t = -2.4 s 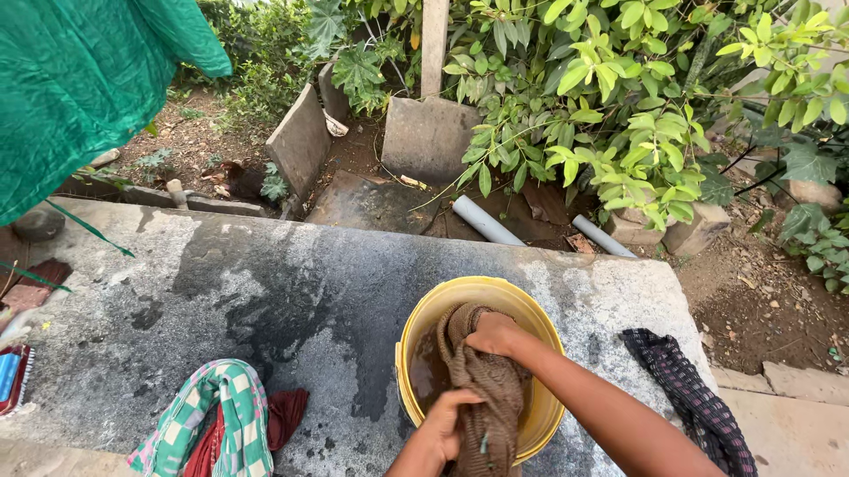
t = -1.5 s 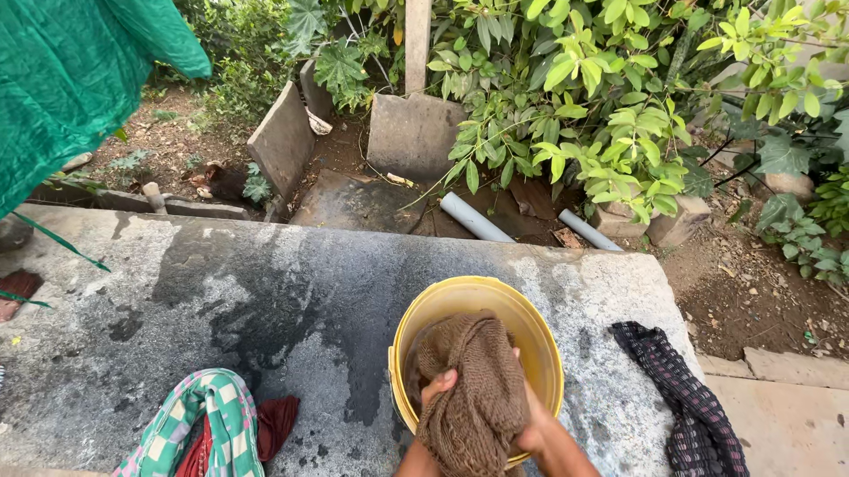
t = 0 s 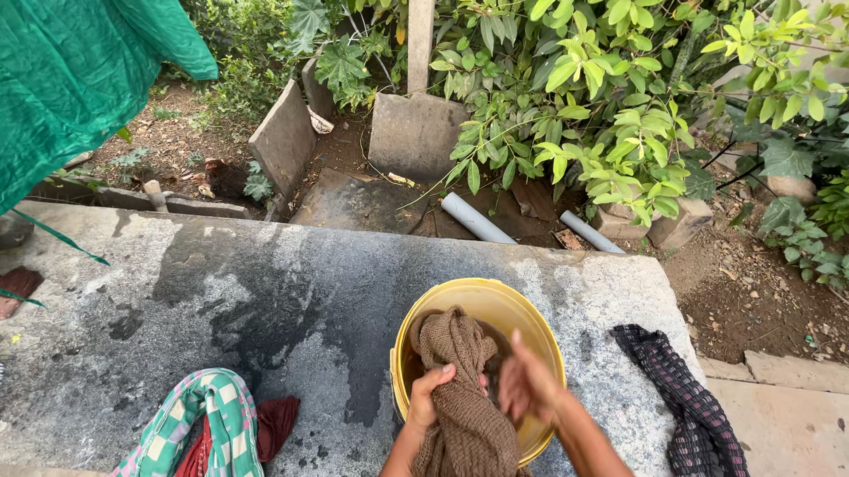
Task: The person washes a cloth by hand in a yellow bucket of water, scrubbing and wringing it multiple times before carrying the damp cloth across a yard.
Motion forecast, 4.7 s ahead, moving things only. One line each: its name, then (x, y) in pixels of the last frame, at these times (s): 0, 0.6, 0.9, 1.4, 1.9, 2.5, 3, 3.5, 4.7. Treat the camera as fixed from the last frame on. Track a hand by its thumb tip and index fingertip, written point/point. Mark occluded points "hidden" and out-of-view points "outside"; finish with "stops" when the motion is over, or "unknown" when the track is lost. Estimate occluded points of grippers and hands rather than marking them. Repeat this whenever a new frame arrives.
brown knitted cloth: (464, 404) (490, 413) (500, 424) (485, 410) (470, 403) (500, 415) (476, 401) (470, 396) (483, 393)
left hand: (449, 367)/(478, 374) (500, 389)/(514, 397) (511, 389)/(506, 387) (474, 350)/(494, 360) (464, 394)/(498, 388) (521, 391)/(510, 381) (460, 335)/(478, 344) (466, 361)/(493, 364) (466, 323)/(482, 331)
right hand: (517, 331)/(496, 355) (472, 339)/(465, 339) (455, 361)/(471, 335) (449, 320)/(475, 312) (481, 339)/(453, 355) (470, 357)/(479, 331) (441, 312)/(462, 314) (509, 327)/(471, 348) (445, 309)/(470, 323)

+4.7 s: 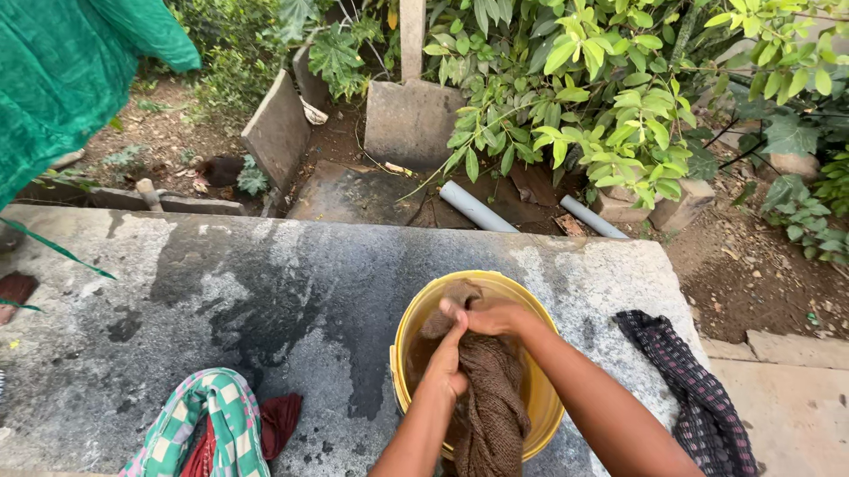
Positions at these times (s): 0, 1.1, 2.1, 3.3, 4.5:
brown knitted cloth: (488, 388) (486, 376) (473, 377) (482, 403) (485, 413)
left hand: (469, 319)/(485, 326) (494, 331)/(504, 340) (469, 337)/(493, 338) (476, 346)/(454, 333) (471, 337)/(458, 338)
right hand: (447, 304)/(474, 317) (475, 297)/(480, 292) (492, 303)/(473, 268) (428, 328)/(444, 311) (431, 326)/(440, 315)

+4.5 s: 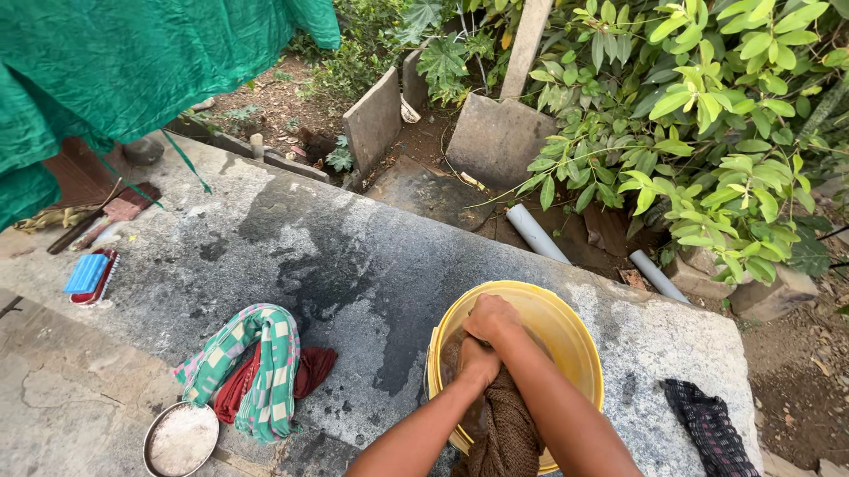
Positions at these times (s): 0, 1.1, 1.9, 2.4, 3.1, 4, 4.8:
brown knitted cloth: (504, 417) (432, 452) outside outside outside outside outside
left hand: (509, 340)/(495, 339) (429, 411)/(357, 383) outside outside outside outside outside
right hand: (474, 319)/(484, 311) (535, 467)/(519, 436) outside outside outside outside outside

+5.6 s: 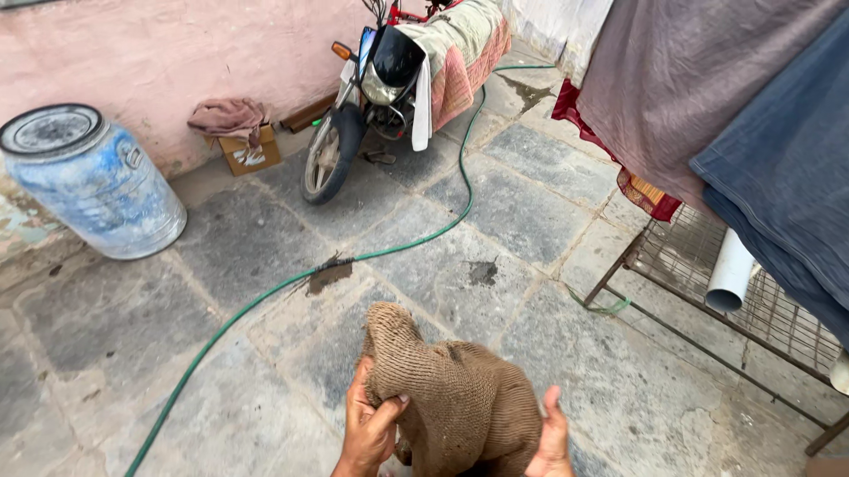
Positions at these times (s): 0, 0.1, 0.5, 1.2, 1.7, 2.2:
brown knitted cloth: (458, 397) (446, 373) (396, 316) (376, 245) (382, 240) (367, 187)
left hand: (401, 395)/(391, 360) (374, 364)/(362, 328) (360, 305)/(356, 259) (339, 233)/(339, 203) (356, 203)/(375, 184) (323, 135)/(341, 117)
right hand: (557, 388)/(496, 382) (570, 364)/(517, 352) (479, 331)/(459, 327) (448, 264)/(428, 278) (402, 287)/(409, 265) (423, 251)/(429, 237)

